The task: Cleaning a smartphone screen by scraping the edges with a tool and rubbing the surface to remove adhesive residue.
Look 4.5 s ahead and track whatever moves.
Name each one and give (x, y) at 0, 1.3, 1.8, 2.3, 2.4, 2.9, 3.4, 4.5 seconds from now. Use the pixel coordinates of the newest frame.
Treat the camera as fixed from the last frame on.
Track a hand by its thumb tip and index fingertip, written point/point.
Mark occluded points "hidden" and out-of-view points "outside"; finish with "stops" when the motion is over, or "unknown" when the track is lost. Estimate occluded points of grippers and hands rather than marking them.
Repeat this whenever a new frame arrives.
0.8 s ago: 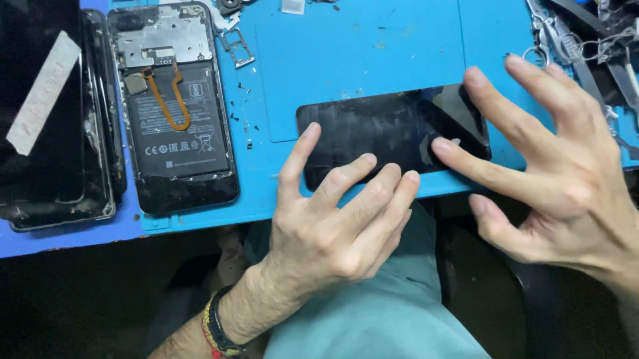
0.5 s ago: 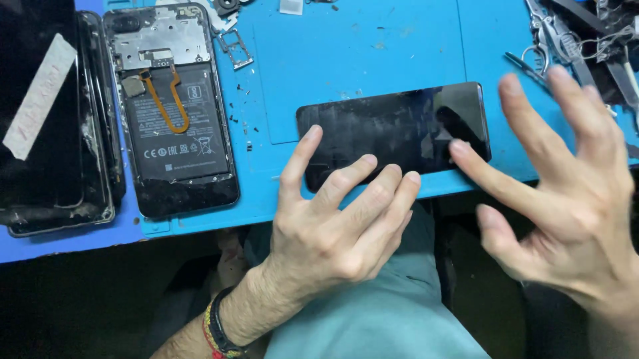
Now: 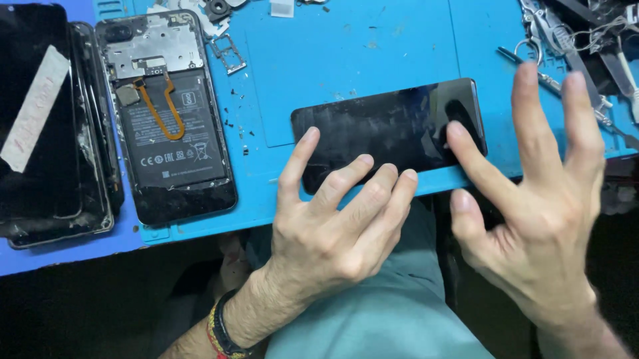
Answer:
small grey clump of adhesive residue: hidden (461, 148) (456, 123) (449, 117) (451, 118) (443, 107) (441, 108) hidden
left hand: (397, 196)/(409, 176) (451, 197)/(457, 169) (441, 197)/(448, 174) (438, 200)/(443, 175) (438, 197)/(444, 171) (434, 195)/(441, 169) (437, 188)/(442, 166) (439, 187)/(449, 167)
right hand: (461, 194)/(451, 133) (464, 199)/(466, 135) (451, 181)/(455, 104) (446, 171)/(454, 100) (446, 178)/(452, 106) (450, 149)/(453, 99) (458, 141)/(443, 100) (453, 128)/(441, 89)

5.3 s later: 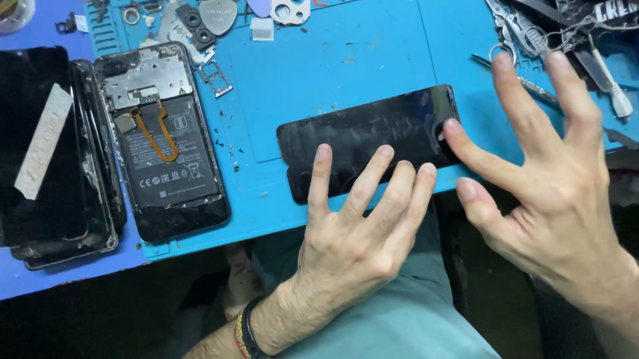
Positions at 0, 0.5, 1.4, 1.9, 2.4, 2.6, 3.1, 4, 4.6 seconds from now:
small grey clump of adhesive residue: (442, 136) (435, 124) (444, 132) (457, 138) (447, 138) (453, 143) (452, 156) hidden hidden
left hand: (421, 196)/(431, 170) (423, 198)/(430, 169) (427, 199)/(434, 168) (427, 196)/(435, 168) (431, 198)/(436, 167) (433, 203)/(438, 169) (433, 204)/(439, 168) (427, 194)/(431, 174) (417, 200)/(423, 176)
right hand: (452, 175)/(442, 127) (444, 168)/(438, 119) (449, 171)/(443, 119) (492, 200)/(492, 140) (453, 176)/(446, 124) (450, 176)/(452, 128) (451, 190)/(451, 138) (441, 175)/(435, 133) (453, 202)/(411, 128)

